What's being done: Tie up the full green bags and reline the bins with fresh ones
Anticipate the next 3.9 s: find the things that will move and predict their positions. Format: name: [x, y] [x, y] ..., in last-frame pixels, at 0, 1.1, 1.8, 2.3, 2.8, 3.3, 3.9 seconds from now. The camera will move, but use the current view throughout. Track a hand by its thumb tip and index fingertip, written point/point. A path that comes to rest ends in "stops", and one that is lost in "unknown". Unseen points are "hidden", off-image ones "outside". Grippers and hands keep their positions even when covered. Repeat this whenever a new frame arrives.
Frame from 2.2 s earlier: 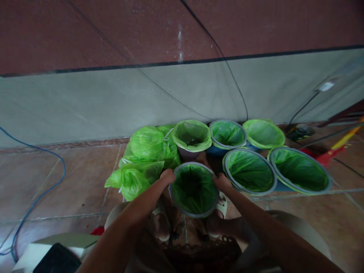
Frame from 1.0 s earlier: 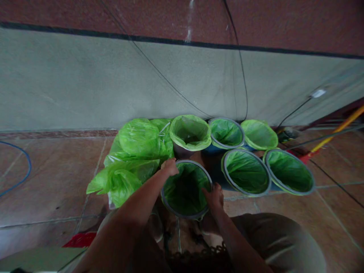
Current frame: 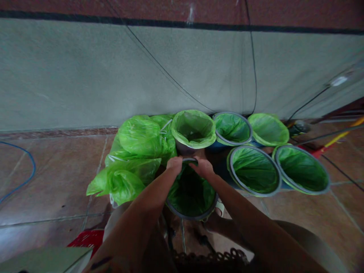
green-lined bin with grey rim ring: [191, 190] [188, 185] [191, 183] stops
right hand: [191, 165]/[195, 160] [199, 165]/[201, 163] [200, 159]/[202, 156] [206, 164]/[207, 165] [203, 162]/[204, 158] stops

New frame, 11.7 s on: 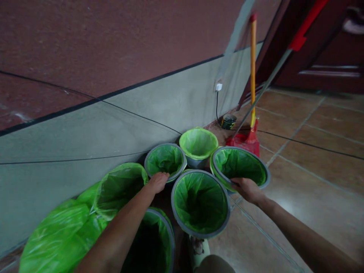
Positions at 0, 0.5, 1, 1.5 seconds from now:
right hand: [232, 186]/[233, 190] [233, 184]/[231, 185] [231, 188]/[230, 191] [231, 191]/[229, 182]

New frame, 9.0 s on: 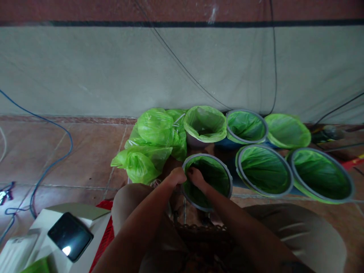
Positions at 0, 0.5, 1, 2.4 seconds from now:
right hand: [188, 173]/[186, 172] [188, 180]/[186, 178] [182, 183]/[182, 183] [188, 177]/[185, 177]

